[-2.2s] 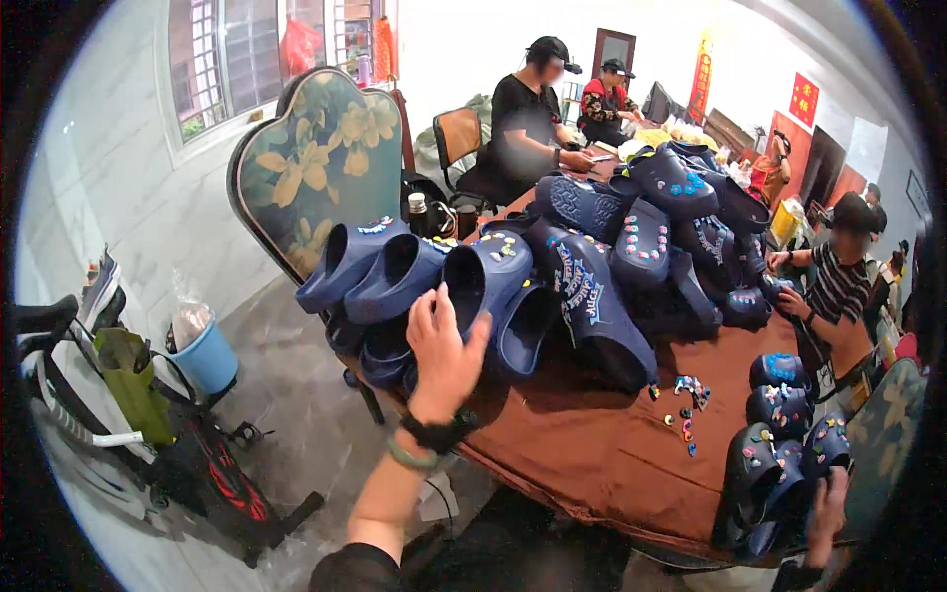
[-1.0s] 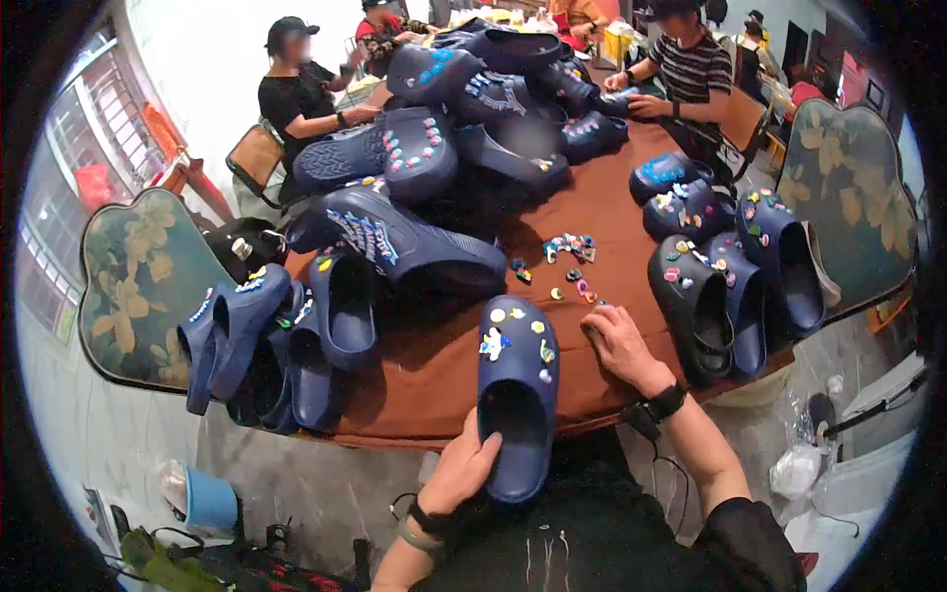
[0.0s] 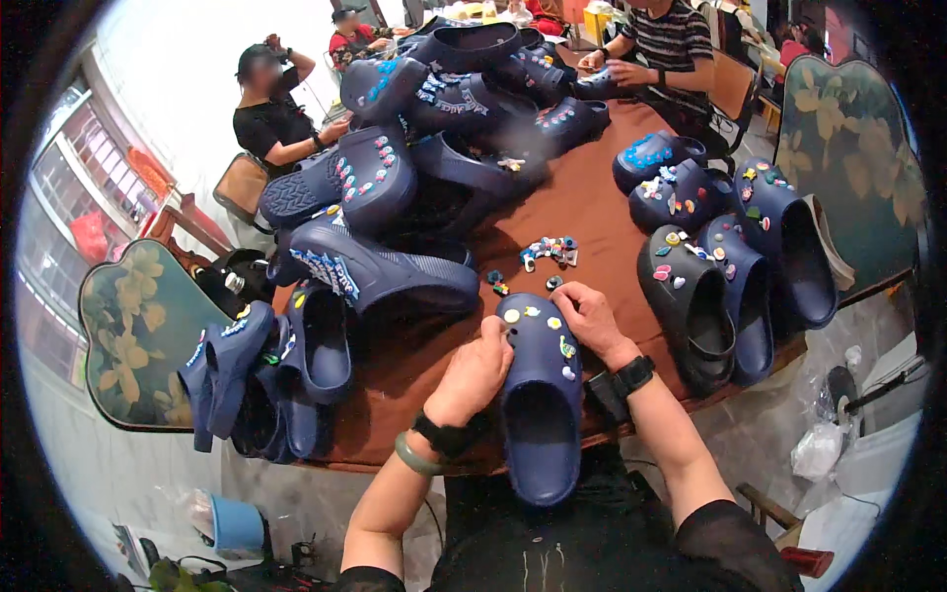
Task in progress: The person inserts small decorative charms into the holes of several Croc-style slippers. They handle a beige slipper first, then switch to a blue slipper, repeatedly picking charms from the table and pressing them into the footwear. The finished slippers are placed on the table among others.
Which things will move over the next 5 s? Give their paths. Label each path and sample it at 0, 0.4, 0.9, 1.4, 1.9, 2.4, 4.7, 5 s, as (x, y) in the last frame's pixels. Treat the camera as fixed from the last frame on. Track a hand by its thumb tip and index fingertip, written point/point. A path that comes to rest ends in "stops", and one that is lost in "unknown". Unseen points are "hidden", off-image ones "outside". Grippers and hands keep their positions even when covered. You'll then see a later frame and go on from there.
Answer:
navy clog slipper: (542, 394) (539, 395) (530, 397) (534, 394) (549, 393) (543, 388) (559, 419) (560, 424)
white and blue figure charm: (490, 348) (471, 352) hidden hidden hidden hidden (501, 293) (501, 293)
green and white charm: (567, 348) (567, 348) (567, 348) (567, 348) (567, 348) (567, 348) (555, 360) (552, 364)
left hand: (511, 341)/(497, 329) (464, 326)/(475, 332) (513, 316)/(500, 303) (507, 306)/(499, 301) (513, 307)/(501, 305) (519, 319)/(509, 297) (516, 346)/(516, 338) (532, 358)/(532, 347)
right hand: (554, 295)/(554, 295) (554, 296)/(553, 296) (549, 296)/(548, 297) (535, 308)/(534, 293) (522, 313)/(525, 305) (533, 288)/(527, 289) (563, 286)/(562, 285) (551, 276)/(550, 279)

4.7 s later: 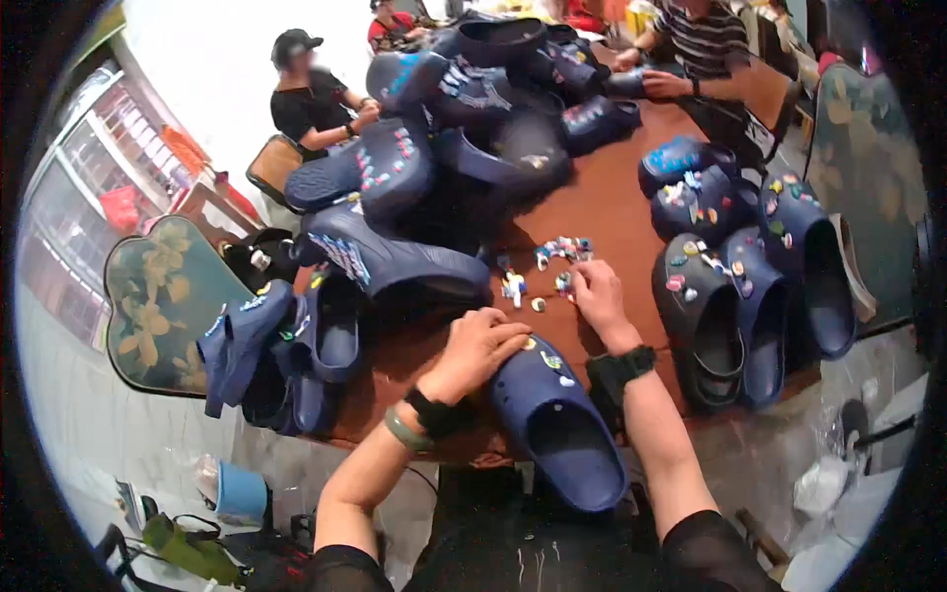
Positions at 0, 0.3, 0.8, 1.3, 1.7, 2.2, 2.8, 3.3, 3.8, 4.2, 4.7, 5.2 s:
navy clog slipper: (556, 420) (556, 426) (563, 420) (565, 413) (554, 422) (552, 426) (551, 429) (558, 426) (543, 423) (537, 399) stops
left hand: (522, 343)/(524, 334) (536, 356)/(538, 345) (522, 338)/(520, 333) (520, 325)/(515, 322) (521, 339)/(527, 326) (514, 345)/(527, 326) (521, 341)/(528, 330) (505, 349)/(517, 329) (548, 391)/(530, 364) (534, 386)/(539, 361) stops
right hand: (580, 286)/(579, 285) (568, 275)/(567, 278) (569, 280)/(570, 280) (543, 333)/(538, 331) (538, 381)/(548, 371) (532, 382)/(553, 379) (533, 376)/(558, 380) (531, 382)/(563, 370) (543, 372)/(563, 372) (538, 346)/(559, 353) (547, 337)/(558, 351) (561, 311)/(581, 323)

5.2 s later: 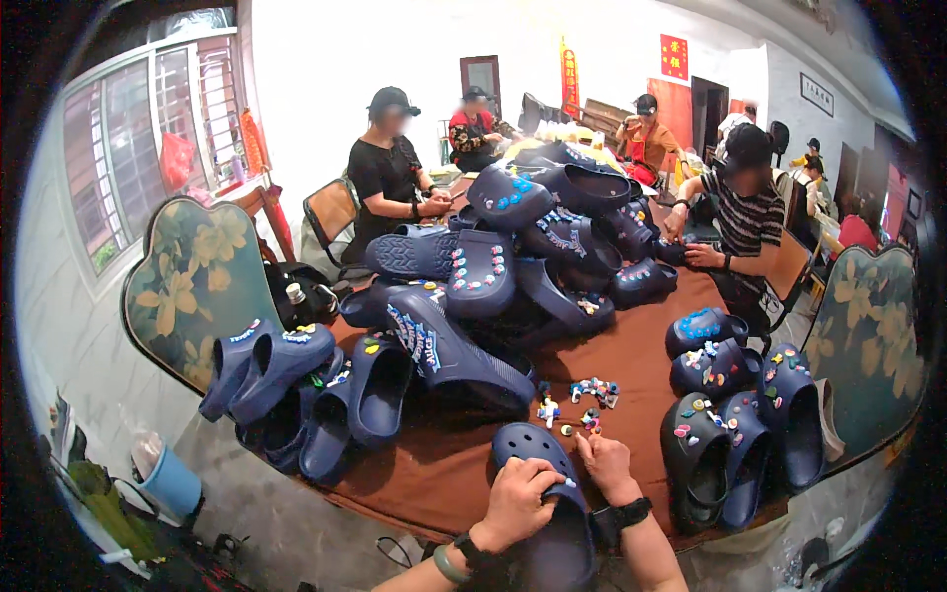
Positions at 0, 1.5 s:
left hand: (552, 496)/(563, 478) (564, 503)/(574, 501)

